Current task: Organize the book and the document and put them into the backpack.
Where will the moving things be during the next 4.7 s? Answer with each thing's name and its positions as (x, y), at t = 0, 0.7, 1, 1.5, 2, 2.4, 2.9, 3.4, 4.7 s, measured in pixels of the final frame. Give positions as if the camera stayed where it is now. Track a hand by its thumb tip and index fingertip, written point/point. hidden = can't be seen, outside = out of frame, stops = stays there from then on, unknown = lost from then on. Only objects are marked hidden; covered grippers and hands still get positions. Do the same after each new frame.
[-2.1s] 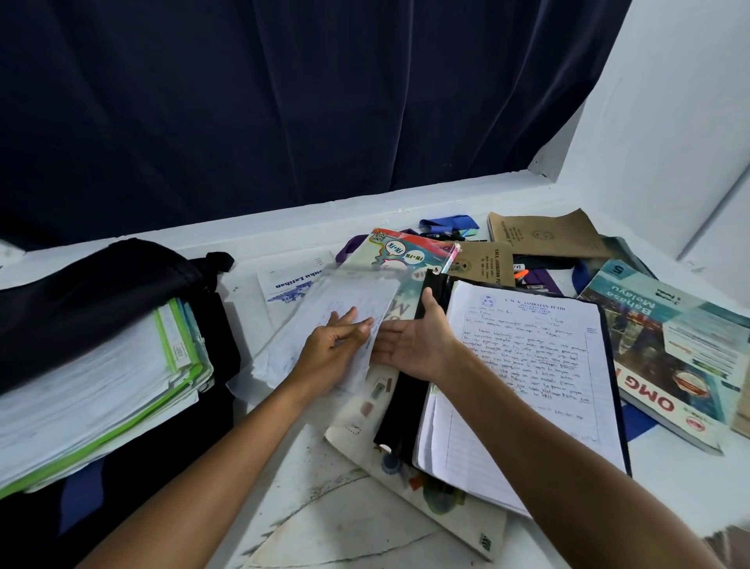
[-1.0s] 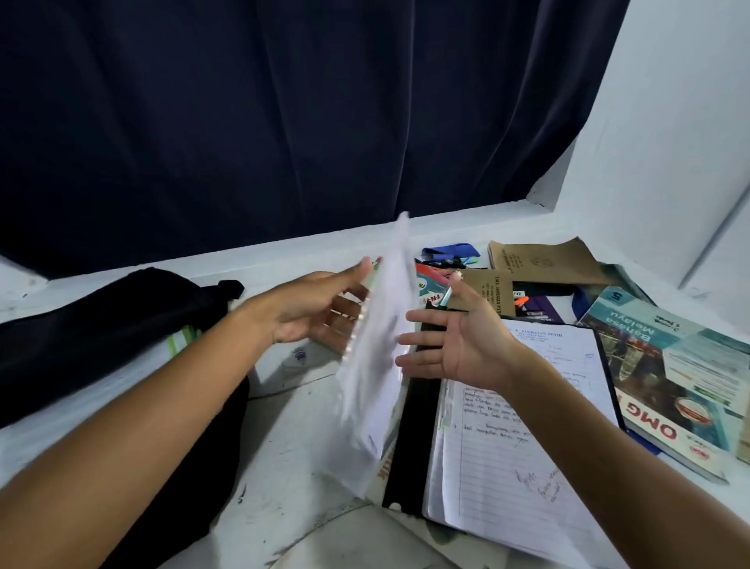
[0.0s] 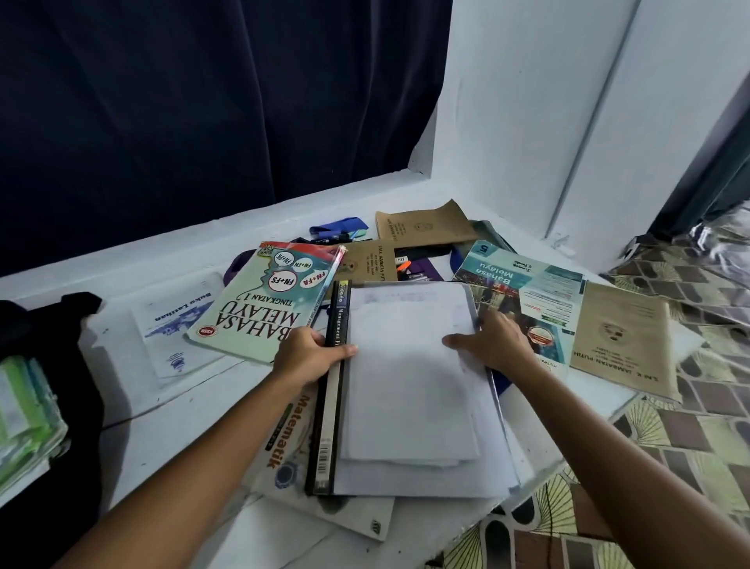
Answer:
clear-front document folder with black spine: (410, 389) (349, 304) (179, 355) outside outside (69, 428) outside outside outside
black backpack: (47, 446) (47, 446) (47, 446) (47, 446) (47, 446) (47, 446) (47, 446) (47, 446) outside
left hand: (358, 346)/(335, 349) (289, 312)/(266, 297) (95, 401)/(60, 374) outside outside outside outside outside outside
right hand: (444, 340)/(476, 329) (403, 263)/(397, 236) (243, 318)/(234, 286) (61, 505)/(56, 455) (26, 556)/(14, 504) (133, 409)/(156, 375) (242, 304)/(116, 347) outside/(70, 555) outside

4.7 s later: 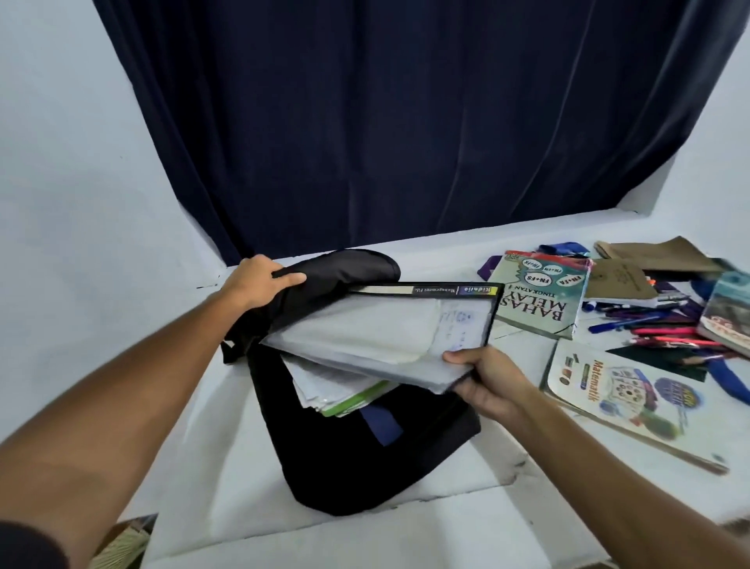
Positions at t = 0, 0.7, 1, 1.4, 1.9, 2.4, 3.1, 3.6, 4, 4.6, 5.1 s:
clear-front document folder with black spine: (393, 332) (341, 325) (337, 328) (342, 328) (357, 351) stops
black backpack: (357, 393) (358, 387) (357, 390) (350, 393) (344, 385) (338, 381) (339, 387) (348, 403) (367, 392) (371, 371) (361, 374)
pale green Bahasa Melayu textbook: (539, 293) (539, 293) (539, 293) (539, 293) (539, 293) (539, 289) (512, 250) (418, 300) (381, 337) (332, 313) (331, 332)
left hand: (304, 275)/(280, 293) (299, 270)/(265, 286) (303, 282)/(266, 286) (308, 289)/(272, 296) (362, 302)/(340, 264) (385, 298)/(361, 266) (356, 313)/(322, 282) (322, 284)/(315, 294) (324, 251)/(306, 265) (332, 241)/(308, 256) (334, 253)/(314, 266)
right hand: (441, 364)/(427, 342) (352, 357)/(360, 339) (333, 340)/(337, 338) (347, 347)/(345, 351) (502, 304)/(495, 309) (552, 309)/(565, 315) (536, 272)/(530, 261) (500, 280)/(468, 284) (449, 303)/(426, 313) (367, 295)/(360, 296) (363, 306)/(382, 294)

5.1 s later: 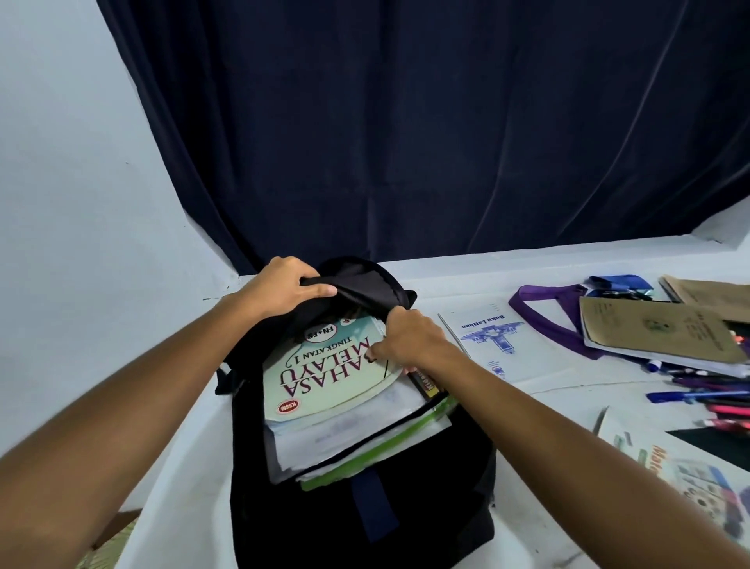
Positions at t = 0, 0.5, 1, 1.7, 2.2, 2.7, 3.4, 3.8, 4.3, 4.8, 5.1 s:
black backpack: (357, 434) (340, 439) (337, 437) (340, 435) (448, 341) (448, 341) (448, 341) (448, 341) (448, 341) (347, 468) (332, 461)
OMG Modul workbook: outside outside outside outside outside outside outside outside (533, 298) (429, 335) (468, 408)
white Matematik book: (680, 475) (680, 475) outside (648, 482) (622, 464) stops
left hand: (337, 288)/(317, 298) (375, 346)/(349, 292) (380, 361)/(352, 308) (386, 343)/(365, 308) (726, 379)/(695, 338) outside outside outside (482, 281)/(478, 261) (291, 318)/(289, 316) (332, 351)/(322, 308)
right hand: (367, 351)/(391, 339) (614, 417)/(620, 400) (662, 503)/(667, 450) (598, 454)/(602, 411) outside outside outside outside (627, 317)/(597, 259) (503, 311)/(460, 286) (518, 346)/(466, 327)

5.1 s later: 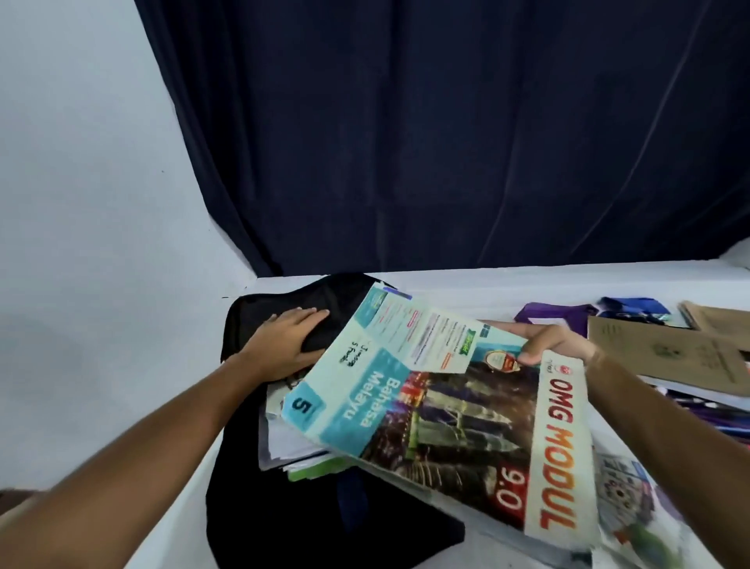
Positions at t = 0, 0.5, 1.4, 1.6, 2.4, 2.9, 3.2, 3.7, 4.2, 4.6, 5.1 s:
black backpack: (322, 458) (333, 443) (360, 435) (357, 439) (355, 435) (337, 433) (331, 431) (334, 429) (346, 432) (369, 424) (371, 426)
OMG Modul workbook: (451, 417) (398, 437) (338, 383) (335, 386) (327, 373) stops
white Matematik book: (633, 504) (633, 504) (633, 504) (633, 504) (633, 504) (620, 499) (617, 501) (602, 453) (452, 393) (351, 376) (341, 375)
left hand: (326, 352)/(323, 312) (320, 294)/(305, 307) (316, 278)/(303, 286) (317, 282)/(309, 287) (317, 299)/(309, 299) (346, 333)/(326, 296) (347, 336)/(326, 297) (342, 333)/(327, 298) (338, 321)/(322, 307) (331, 285)/(304, 284) (331, 280)/(305, 280)
right hand: (500, 358)/(453, 337) (457, 384)/(422, 365) (333, 381)/(350, 341) (316, 451)/(304, 394) (310, 398)/(312, 366) (584, 472)/(592, 430) (592, 496)/(599, 449) (582, 425)/(559, 411) (439, 373)/(425, 367) (343, 344)/(361, 336) (301, 397)/(314, 366)

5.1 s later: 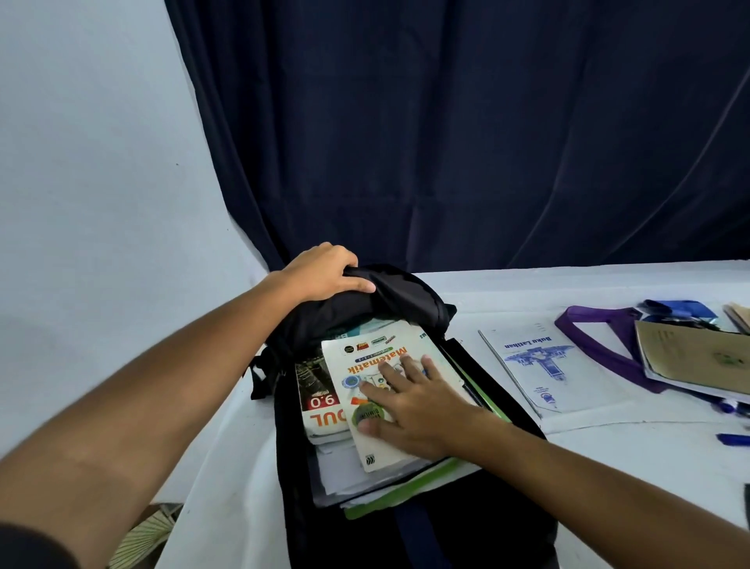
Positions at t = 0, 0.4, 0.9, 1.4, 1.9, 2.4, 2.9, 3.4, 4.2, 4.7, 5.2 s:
black backpack: (404, 440) (391, 430) (383, 427) (383, 360) stops
white Matematik book: (393, 393) (365, 359) (363, 357) (401, 363) stops
brown exercise book with coloured crest: (697, 358) (697, 358) (697, 358) (697, 358) (673, 365) (649, 371) (666, 359) (589, 395) (563, 492) stops
brown exercise book with black crest: (739, 317) (739, 317) (739, 317) (739, 317) (739, 317) (739, 317) (739, 317) (739, 317) (739, 317) (739, 317) outside
left hand: (376, 286)/(344, 285) (379, 281)/(346, 278) (374, 298)/(346, 290) (519, 314)/(517, 305) (686, 354)/(673, 342) (671, 345)/(665, 342) (672, 336)/(671, 340) (617, 391)/(620, 382) (661, 431)/(620, 420) outside outside
right hand: (361, 425)/(359, 383) (332, 368)/(340, 339) (332, 367)/(350, 361) (594, 361)/(585, 358) outside outside outside outside/(749, 397) outside outside outside

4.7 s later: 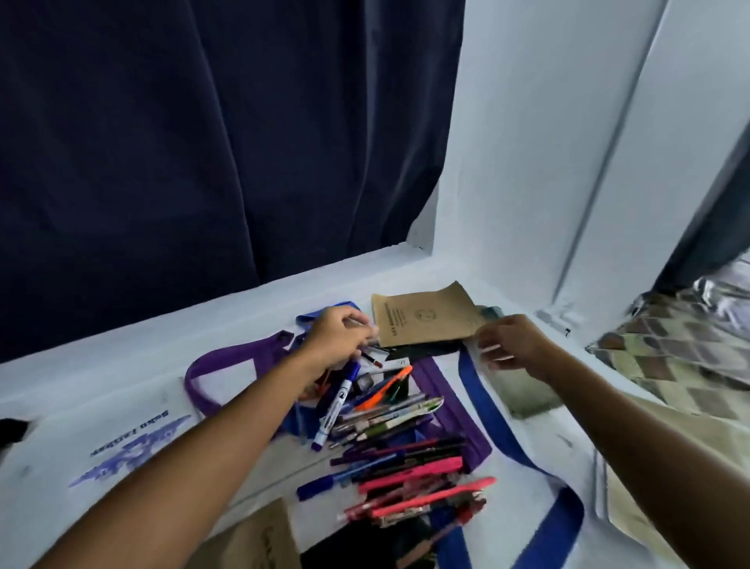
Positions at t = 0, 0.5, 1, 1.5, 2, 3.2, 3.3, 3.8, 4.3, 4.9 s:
brown exercise book with black crest: (427, 316) (431, 312) (449, 258) (333, 258) (184, 517) outside outside hidden hidden hidden
tan exercise book with school crest: (662, 481) (662, 481) (662, 481) (662, 481) (662, 481) (662, 481) (662, 481) (662, 481) (680, 481) (637, 429)
left hand: (372, 331)/(370, 327) (394, 309)/(390, 311) (386, 255)/(372, 263) (306, 279)/(291, 261) (151, 454)/(182, 412) outside (205, 511)/(194, 539) (637, 423)/(626, 445) (651, 423)/(630, 433) (576, 347)/(542, 309)
right hand: (484, 341)/(477, 342) (478, 317)/(481, 319) (487, 282)/(486, 271) (396, 282)/(405, 274) (247, 407)/(220, 394) (278, 532)/(299, 526) (321, 496)/(339, 501) outside outside (713, 415)/(674, 390)

